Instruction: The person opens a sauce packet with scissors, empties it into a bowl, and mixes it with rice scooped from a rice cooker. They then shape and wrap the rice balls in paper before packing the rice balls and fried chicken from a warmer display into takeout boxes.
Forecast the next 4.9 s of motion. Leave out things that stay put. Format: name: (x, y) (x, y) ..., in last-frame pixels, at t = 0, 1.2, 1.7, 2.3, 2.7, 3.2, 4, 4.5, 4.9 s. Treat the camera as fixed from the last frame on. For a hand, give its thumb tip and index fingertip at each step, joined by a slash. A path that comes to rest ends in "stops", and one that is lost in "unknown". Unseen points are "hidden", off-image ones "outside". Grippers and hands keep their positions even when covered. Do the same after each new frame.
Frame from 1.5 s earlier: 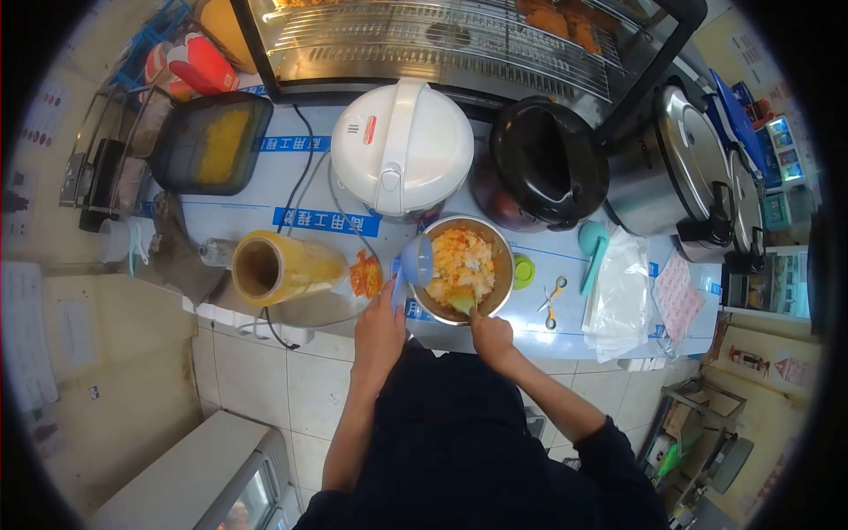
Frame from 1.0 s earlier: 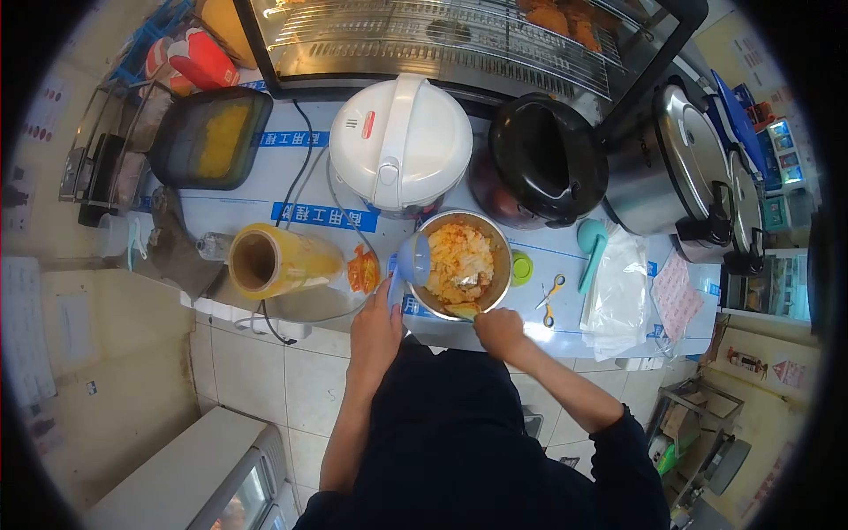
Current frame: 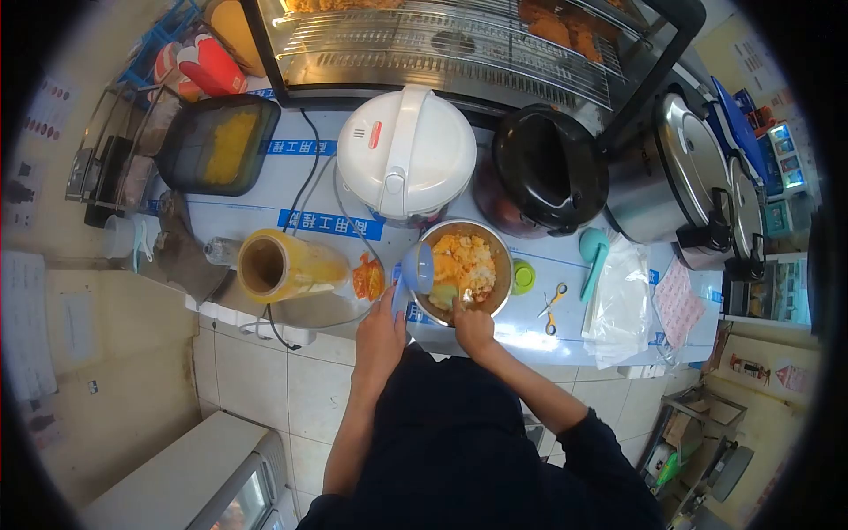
blue rice mold scoop: (415, 272) (444, 248) (461, 239) (447, 268) (448, 275) (452, 269) (463, 276) (513, 299) (526, 290)
mint green spoon: (448, 297) (488, 304) (480, 254) (478, 268) (478, 263) (496, 275) (511, 308) stops
white wrapping paper sheet: (617, 298) (617, 298) (617, 298) (617, 298) (617, 298) (617, 298) (625, 299) (629, 282) (664, 291)
orange rice ball: hidden hidden hidden hidden hidden (458, 254) (462, 262) (512, 287) (525, 278)
left hand: (401, 314)/(392, 287) (440, 274)/(437, 258) (452, 261)/(451, 258) (448, 284)/(443, 280) (453, 293)/(449, 290) (448, 303)/(444, 287) (470, 325)/(459, 306) (528, 346)/(512, 328) (536, 340)/(520, 318)
right hand: (459, 314)/(460, 288) (492, 310)/(483, 314) (483, 271)/(481, 274) (484, 281)/(486, 278) (479, 294)/(481, 289) (505, 302)/(495, 286) (632, 256)/(635, 256) (672, 262)/(667, 255) (710, 272)/(705, 264)

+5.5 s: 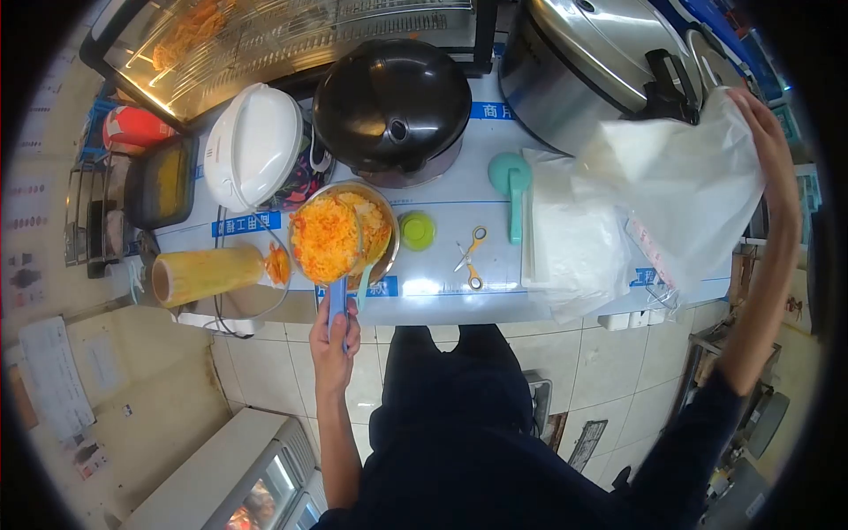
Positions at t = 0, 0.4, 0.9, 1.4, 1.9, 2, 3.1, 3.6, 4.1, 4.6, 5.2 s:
blue rice mold scoop: (329, 254) (335, 248) (326, 272) (392, 272) (490, 271) (499, 269) (479, 265) (353, 234) stops
white wrapping paper sheet: (678, 185) (804, 191) (447, 266) (452, 248) (436, 259) (436, 259) (442, 278) (451, 274) (462, 273) (460, 267) (455, 270)
orange rice ball: (326, 238) (333, 234) (320, 261) (390, 260) (491, 259) (500, 258) (466, 265) stops
left hand: (339, 316)/(340, 291) (343, 312)/(340, 281) (335, 326)/(331, 297) (388, 327)/(380, 296) (463, 317)/(460, 303) (457, 314)/(452, 297) (454, 318)/(431, 274) (450, 327)/(454, 317) (420, 321)/(434, 310) (423, 283)/(422, 280) (474, 308)/(467, 279)
right hand: (743, 104)/(734, 95) (775, 208)/(768, 147) (446, 318)/(434, 299) (453, 297)/(438, 275) (474, 284)/(467, 299) (484, 283)/(479, 298) (491, 286)/(494, 271) (448, 304)/(445, 277) (516, 309)/(512, 303) (511, 275)/(514, 273) (464, 245)/(459, 235)

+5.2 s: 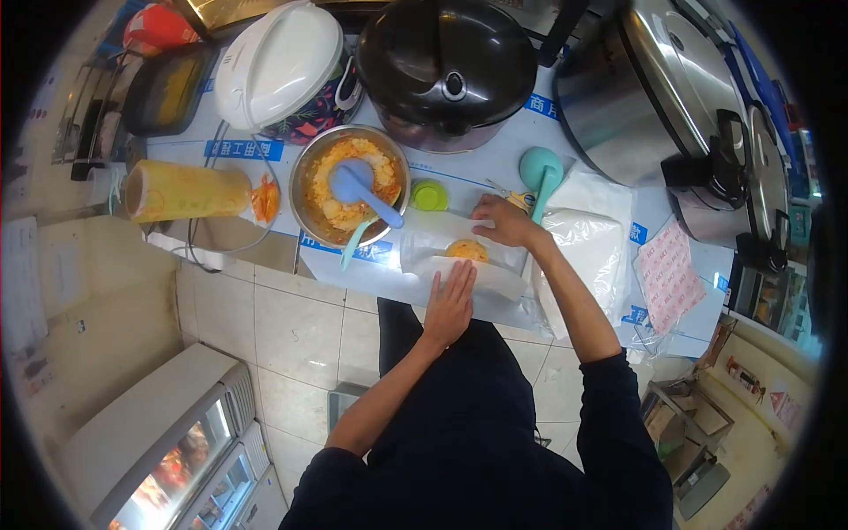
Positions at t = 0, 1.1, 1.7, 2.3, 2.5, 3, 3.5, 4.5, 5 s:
blue rice mold scoop: (358, 185) (358, 185) (358, 185) (358, 185) (358, 185) (358, 185) (358, 185) (303, 188) (279, 189)
mint green spoon: (358, 233) (358, 233) (358, 233) (358, 233) (358, 233) (358, 233) (358, 233) (362, 221) (324, 208)
white wrapping paper sheet: (464, 256) (469, 255) (467, 262) (475, 286) (502, 286) (600, 250) (706, 72) stops
orange rice ball: (465, 254) (471, 256) (466, 262) (475, 286) (501, 286) (600, 251) (707, 72) stops
left hand: (469, 301)/(472, 268) (444, 263)/(449, 249) (440, 261)/(444, 256) (464, 297)/(476, 272) (486, 304)/(494, 280) (558, 301)/(570, 272) (448, 310)/(448, 300) (277, 227)/(275, 215) (250, 232)/(252, 214)
right hand: (477, 231)/(473, 219) (496, 272)/(494, 249) (493, 272)/(493, 260) (492, 278)/(494, 263) (495, 296)/(508, 264) (628, 247)/(619, 209) (724, 70)/(735, 68) (353, 243)/(378, 228) (363, 225)/(363, 213)

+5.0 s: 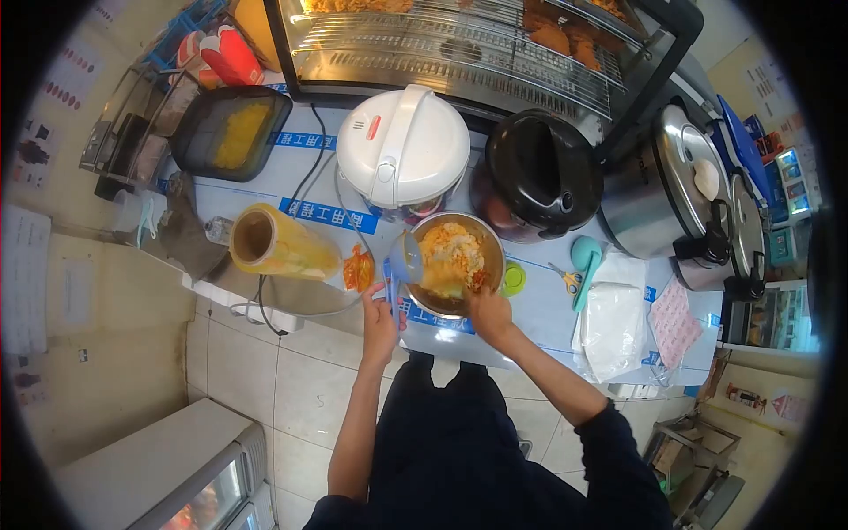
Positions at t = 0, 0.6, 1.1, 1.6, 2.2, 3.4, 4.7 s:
blue rice mold scoop: (403, 264) (426, 256) (438, 244) (436, 258) (438, 254) (453, 267) (490, 297)
mint green spoon: (450, 285) (473, 301) (475, 265) (495, 248) (463, 287) (498, 279) (498, 279)
white wrapping paper sheet: hidden hidden hidden hidden hidden (625, 322) (561, 312)
orange rice ball: hidden hidden hidden hidden (444, 242) (467, 255) (509, 284)
left hand: (386, 301)/(384, 285) (420, 281)/(413, 270) (435, 253)/(425, 245) (435, 262)/(436, 260) (425, 278)/(425, 267) (471, 311)/(476, 293) (511, 337)/(514, 316)
right hand: (479, 301)/(476, 291) (471, 311)/(468, 305) (480, 272)/(479, 267) (493, 265)/(494, 266) (482, 310)/(480, 303) (604, 268)/(610, 264) (549, 360)/(553, 354)

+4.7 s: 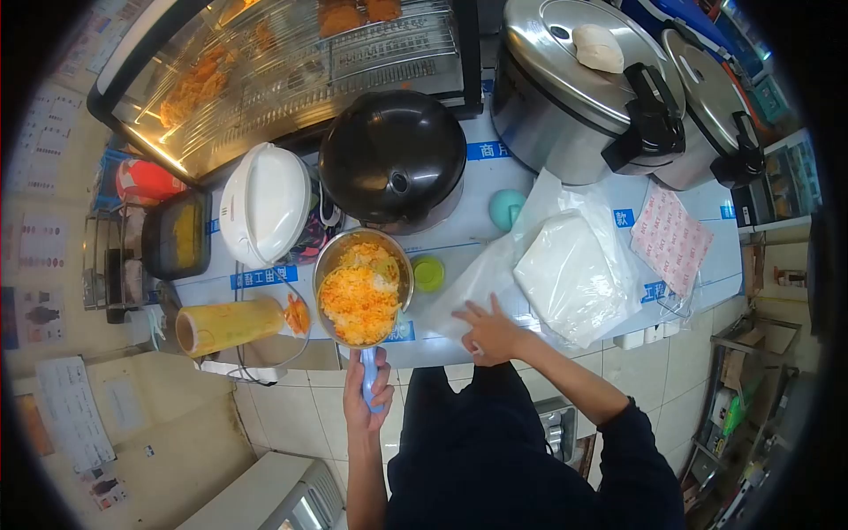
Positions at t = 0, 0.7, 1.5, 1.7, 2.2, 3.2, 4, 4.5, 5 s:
blue rice mold scoop: (360, 318) (443, 328) (508, 303) (514, 303) (470, 302) (363, 280) stops
white wrapping paper sheet: (480, 294) (469, 274) (455, 295) (462, 304) (465, 306) (463, 306) (465, 314) (459, 315) (459, 329)
orange rice ball: (359, 305) (441, 317) (501, 295) (500, 298) (458, 303) (459, 317) (459, 317) (459, 317) (456, 328)
left hand: (357, 363)/(363, 338) (418, 365)/(425, 338) (469, 345)/(468, 324) (466, 337)/(450, 302) (476, 340)/(422, 303) (430, 356)/(429, 350) (422, 332)/(420, 332) (480, 357)/(468, 329) (478, 361)/(478, 339)
right hand: (478, 353)/(480, 346) (492, 317)/(484, 287) (501, 316)/(492, 314) (512, 315)/(509, 315) (487, 321)/(487, 310) (508, 360)/(503, 342) (505, 325)/(510, 319) (461, 291)/(456, 277) (482, 346)/(470, 334)

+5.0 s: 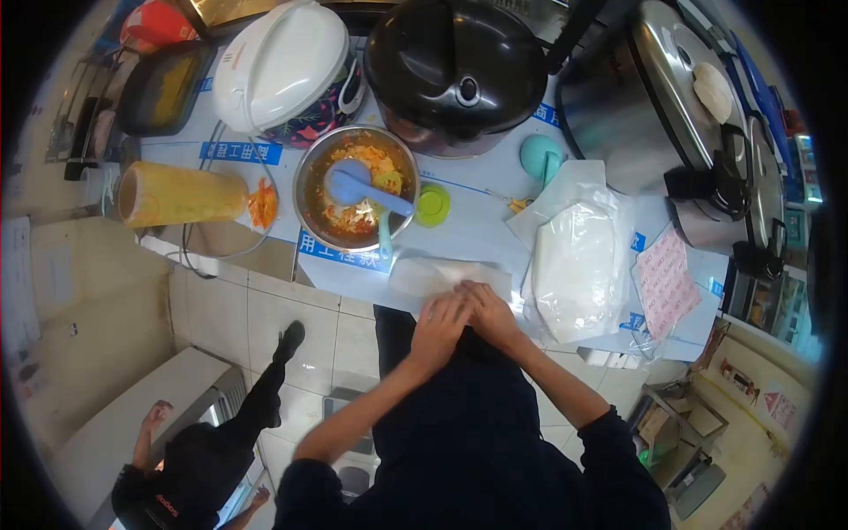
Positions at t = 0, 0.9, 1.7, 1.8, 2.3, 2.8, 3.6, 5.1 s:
white wrapping paper sheet: (713, 91) (713, 91) (713, 91) (713, 91) (713, 91) (715, 97) hidden (782, 208)
white wrapping paper sheet: (450, 281) (452, 279) (457, 297) (460, 305) (440, 367) (545, 440) (657, 483) (787, 219)
orange rice ball: (713, 91) (713, 91) (713, 91) (713, 91) (713, 91) (715, 97) hidden (782, 208)
orange rice ball: (453, 280) (454, 280) (458, 297) (461, 304) (426, 372) (553, 458) (665, 487) (793, 219)
left hand: (458, 324)/(469, 299) (420, 278)/(427, 271) (440, 306)/(453, 283) (444, 315)/(459, 287) (412, 363)/(424, 358) (728, 99)/(681, 62) (774, 323)/(782, 303) (786, 214)/(786, 201)
right hand: (467, 309)/(460, 291) (478, 293)/(481, 285) (476, 295)/(481, 281) (475, 305)/(482, 289) (459, 370)/(440, 321) (552, 462)/(557, 430) (655, 491)/(656, 486) (790, 222)/(783, 214)

